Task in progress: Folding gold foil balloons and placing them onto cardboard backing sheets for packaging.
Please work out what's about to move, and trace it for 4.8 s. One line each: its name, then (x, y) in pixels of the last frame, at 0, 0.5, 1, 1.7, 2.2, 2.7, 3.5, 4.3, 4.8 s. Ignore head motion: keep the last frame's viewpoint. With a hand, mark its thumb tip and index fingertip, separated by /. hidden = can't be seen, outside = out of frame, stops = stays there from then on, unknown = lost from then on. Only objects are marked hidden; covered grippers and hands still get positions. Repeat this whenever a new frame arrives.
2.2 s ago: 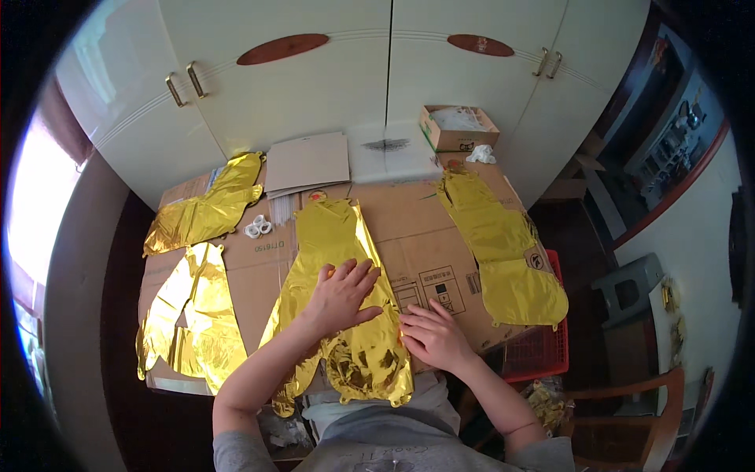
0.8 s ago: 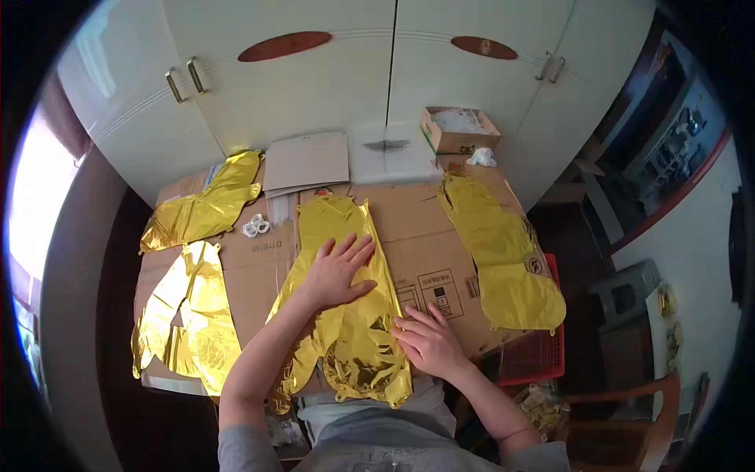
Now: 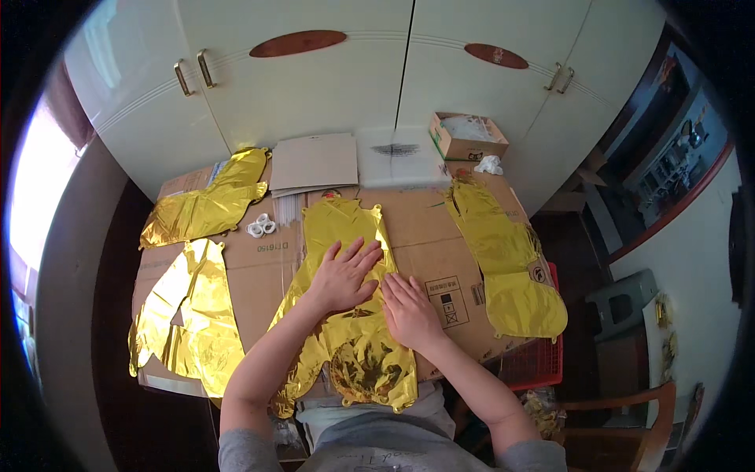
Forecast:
left hand: (373, 282)/(376, 248) (378, 280)/(385, 250) (385, 273)/(388, 236) unknown
right hand: (384, 306)/(385, 282) (386, 306)/(387, 282) (387, 309)/(385, 286) (417, 320)/(404, 305) (422, 287)/(397, 286) (436, 328)/(413, 328) (433, 330)/(410, 327) (432, 316)/(413, 302) (382, 270)/(387, 241)

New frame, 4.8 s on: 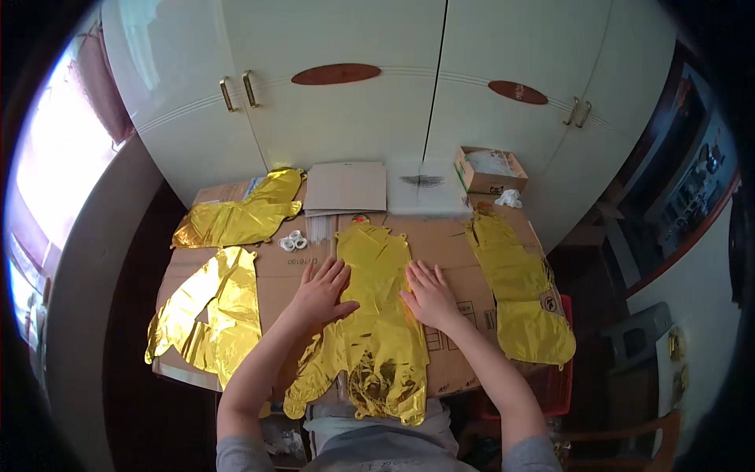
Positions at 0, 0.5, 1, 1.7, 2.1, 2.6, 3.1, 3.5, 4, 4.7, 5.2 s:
left hand: (357, 307)/(345, 266) (367, 314)/(359, 271) (360, 290)/(345, 259) (372, 248)/(361, 231) (372, 244)/(357, 220) (369, 249)/(356, 233) (374, 240)/(370, 223) (375, 244)/(377, 217) (374, 243)/(377, 226) (379, 243)/(368, 234) (371, 231)/(359, 223)

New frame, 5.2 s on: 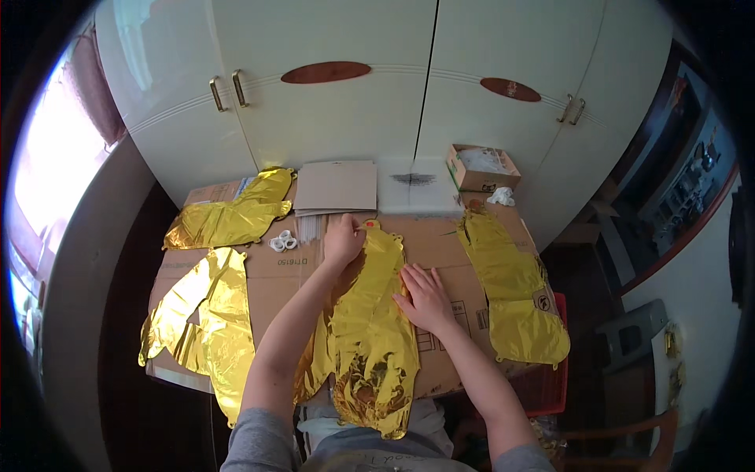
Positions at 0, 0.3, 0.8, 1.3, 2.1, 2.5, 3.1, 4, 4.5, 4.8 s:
left hand: (362, 230)/(350, 223) (341, 294)/(333, 277) (330, 335)/(333, 323) (343, 359)/(345, 337) (409, 388)/(421, 353) (412, 412)/(425, 375) (290, 380)/(267, 363) (397, 371)/(386, 364) (347, 328)/(340, 289) (349, 323)/(344, 283)

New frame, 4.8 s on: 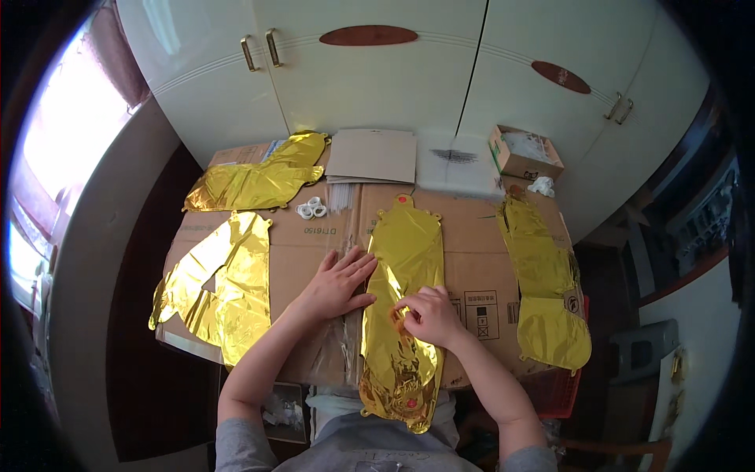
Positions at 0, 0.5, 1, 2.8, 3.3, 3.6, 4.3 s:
left hand: (373, 301)/(372, 258) (377, 304)/(375, 255) (384, 311)/(381, 257) (382, 296)/(367, 237) (381, 291)/(365, 234) (367, 313)/(371, 263) (363, 351)/(376, 312)
right hand: (409, 314)/(399, 307) (410, 313)/(403, 307) (417, 312)/(411, 307) (391, 373)/(369, 363) (415, 337)/(400, 319) stops

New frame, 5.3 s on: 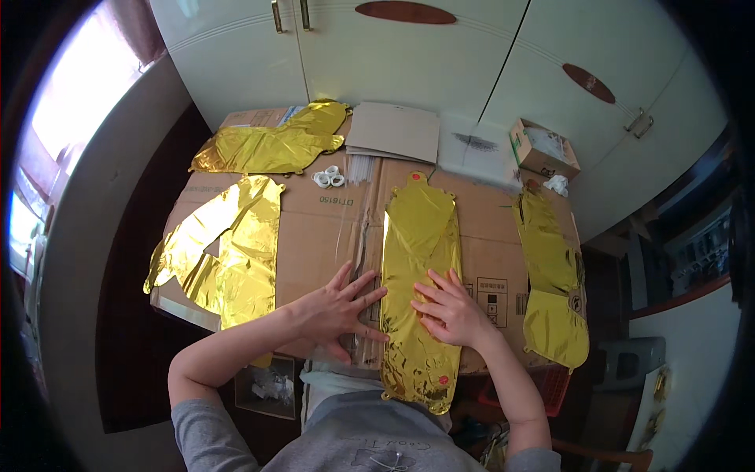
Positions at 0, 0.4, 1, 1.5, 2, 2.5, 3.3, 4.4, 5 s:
left hand: (347, 365)/(391, 338) (354, 361)/(391, 332) (379, 266)/(386, 227) (390, 272)/(381, 213) (414, 309)/(409, 253) (414, 314)/(416, 256) (413, 310)/(412, 254) (385, 281)/(380, 207) (385, 284)/(381, 207)
right hand: (426, 317)/(415, 303) (397, 327)/(383, 308) (395, 328)/(380, 310) (431, 301)/(423, 277) (441, 291)/(434, 274) (442, 290)/(435, 274) (422, 324)/(414, 303) (423, 324)/(415, 304) (390, 344)/(376, 328)

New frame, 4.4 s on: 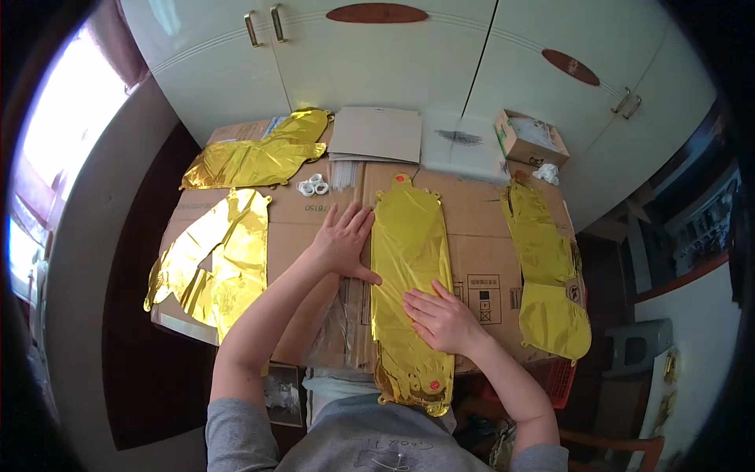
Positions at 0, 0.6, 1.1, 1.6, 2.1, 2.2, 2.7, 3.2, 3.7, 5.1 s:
grey cardboard backing sheet: (376, 133) (376, 133) (376, 133) (376, 133) (376, 133) (376, 133) (377, 134) (386, 137) (419, 237) (410, 259)
left hand: (376, 285)/(366, 211) (376, 288)/(366, 212) (376, 236)/(362, 183) (372, 217)/(360, 173) (387, 289)/(396, 264) (378, 431)/(406, 418) outside (279, 421)/(312, 383) (376, 248)/(356, 196) (365, 280)/(364, 252)
right hand: (415, 326)/(407, 306) (384, 348)/(369, 332) (386, 350)/(367, 337) (386, 355)/(366, 342) (425, 253)/(416, 230) (439, 216)/(435, 197) (405, 159)/(407, 159) (448, 162)/(437, 149) (456, 292)/(446, 284) (456, 305)/(440, 301)

